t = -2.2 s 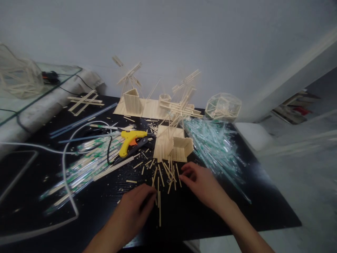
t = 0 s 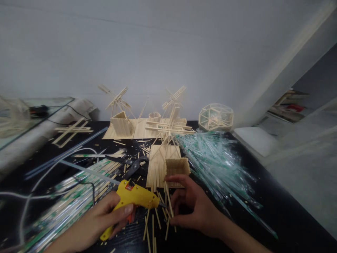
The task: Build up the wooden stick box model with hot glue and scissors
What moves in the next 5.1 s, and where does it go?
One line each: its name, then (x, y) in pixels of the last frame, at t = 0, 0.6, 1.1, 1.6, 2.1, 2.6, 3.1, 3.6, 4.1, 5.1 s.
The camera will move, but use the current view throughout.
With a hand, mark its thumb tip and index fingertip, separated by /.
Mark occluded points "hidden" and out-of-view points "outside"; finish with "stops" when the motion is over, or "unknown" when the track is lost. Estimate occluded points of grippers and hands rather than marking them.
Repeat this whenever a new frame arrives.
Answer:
yellow hot glue gun: (132, 197) (135, 200) (136, 201) (136, 199) (134, 194) (131, 190) (130, 189) (130, 187) (120, 168) (119, 173)
short wooden stick: (169, 200) (169, 200) (168, 200) (168, 201) (168, 203) (169, 206) (169, 207) (168, 208) (173, 193) (168, 204)
left hand: (134, 205)/(127, 224) (136, 209)/(130, 225) (137, 208)/(129, 224) (134, 207)/(125, 221) (137, 202)/(121, 225) (134, 199)/(119, 225) (133, 197)/(118, 224) (134, 195)/(118, 224) (124, 181)/(118, 183) (146, 242)/(154, 201)
right hand: (170, 232)/(167, 182) (168, 232)/(167, 181) (169, 234)/(166, 182) (169, 237)/(166, 182) (170, 238)/(166, 183) (172, 240)/(168, 184) (172, 242)/(169, 185) (172, 243)/(168, 185) (176, 223)/(178, 171) (170, 234)/(170, 180)

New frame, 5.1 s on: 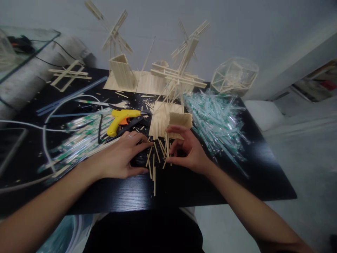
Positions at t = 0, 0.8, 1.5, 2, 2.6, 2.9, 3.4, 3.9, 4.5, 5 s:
short wooden stick: (167, 145) (161, 149) (160, 150) (160, 149) (162, 154) (162, 154) (162, 155) (161, 155) (162, 155) (164, 154)
left hand: (147, 168)/(155, 145) (159, 161)/(160, 135) (160, 163)/(160, 137) (160, 163)/(160, 136) (160, 170)/(163, 140) (159, 174)/(164, 138) (159, 173)/(163, 141) (159, 172)/(163, 142) (160, 173)/(163, 141) (159, 181)/(164, 139)
right hand: (167, 163)/(171, 129) (162, 166)/(166, 132) (160, 168)/(165, 134) (161, 170)/(165, 133) (162, 156)/(162, 155) (163, 154)/(163, 154) (162, 155)/(162, 154) (161, 156)/(162, 155) (162, 157)/(157, 157) (161, 158)/(159, 157)

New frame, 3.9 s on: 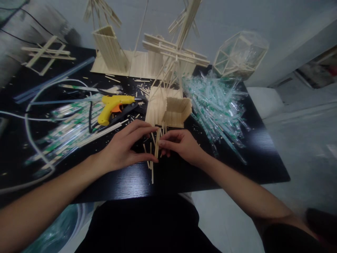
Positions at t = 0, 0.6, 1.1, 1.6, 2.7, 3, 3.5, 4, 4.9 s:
short wooden stick: (157, 143) (158, 144) (161, 142) (159, 149) (152, 145) (153, 144) (139, 126) (143, 131) (148, 135)
short wooden stick: (156, 143) (157, 144) (159, 142) (158, 149) (151, 146) (152, 145) (138, 128) (143, 132) (147, 136)
left hand: (156, 160)/(160, 130) (157, 162)/(159, 129) (156, 170)/(161, 126) (157, 167)/(163, 132) (148, 135)/(146, 142) (148, 134)/(146, 142) (127, 115)/(126, 125) (132, 122)/(131, 129) (139, 127)/(137, 133)
right hand: (157, 144)/(159, 144) (158, 145)/(153, 145) (158, 146)/(156, 146) (155, 153)/(157, 151) (154, 159)/(147, 149) (155, 155)/(148, 147) (166, 140)/(154, 136) (168, 131)/(171, 142) (170, 129)/(176, 143)

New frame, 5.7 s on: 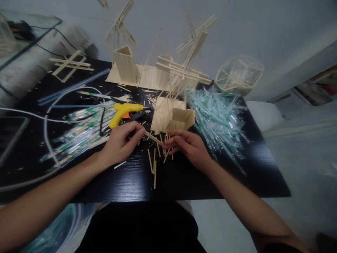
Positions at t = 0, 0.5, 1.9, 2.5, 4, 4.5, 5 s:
left hand: (144, 131)/(144, 136) (145, 132)/(144, 138) (148, 135)/(147, 141) (146, 133)/(147, 140) (145, 131)/(146, 132) (151, 138)/(153, 129) (154, 144)/(156, 142)
right hand: (174, 137)/(168, 134) (172, 137)/(174, 149) (160, 154)/(159, 143) (166, 145)/(164, 141) (165, 144)/(164, 142) (165, 145)/(164, 141) (165, 145)/(161, 142)

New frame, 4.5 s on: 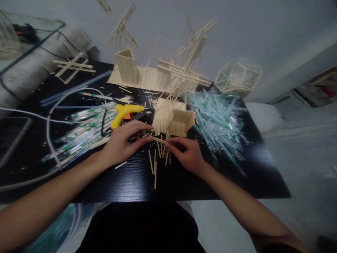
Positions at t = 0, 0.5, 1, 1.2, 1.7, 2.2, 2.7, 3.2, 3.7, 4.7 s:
left hand: (152, 139)/(154, 130) (155, 145)/(157, 142) (154, 143)/(156, 141) (153, 141)/(154, 139) (155, 145)/(155, 141) (155, 144)/(154, 143) (155, 145)/(154, 143) (155, 144)/(153, 141) (157, 149)/(154, 146) (154, 144)/(154, 141)

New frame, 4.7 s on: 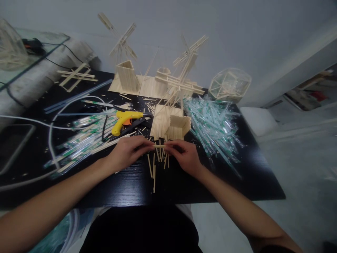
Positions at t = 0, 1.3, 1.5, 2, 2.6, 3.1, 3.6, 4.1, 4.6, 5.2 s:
short wooden stick: (159, 146) (158, 148) (158, 148) (159, 150) (158, 149) (158, 151) (158, 148) (159, 142) (155, 149) (156, 154)
short wooden stick: (159, 147) (158, 149) (158, 149) (159, 150) (158, 150) (158, 152) (158, 149) (159, 143) (155, 150) (156, 155)
left hand: (153, 148)/(153, 146) (154, 151)/(155, 149) (155, 151)/(152, 150) (155, 154)/(147, 158) (154, 152)/(151, 154) (155, 156)/(141, 161) (153, 153)/(140, 158) (146, 138)/(145, 139) (153, 152)/(153, 151) (155, 156)/(153, 156)
right hand: (164, 148)/(163, 145) (163, 150)/(162, 149) (163, 151)/(163, 149) (163, 150)/(162, 150) (163, 150)/(162, 150) (162, 149)/(161, 149) (164, 147)/(164, 148) (167, 143)/(167, 144) (160, 154)/(160, 152) (159, 155)/(161, 158)

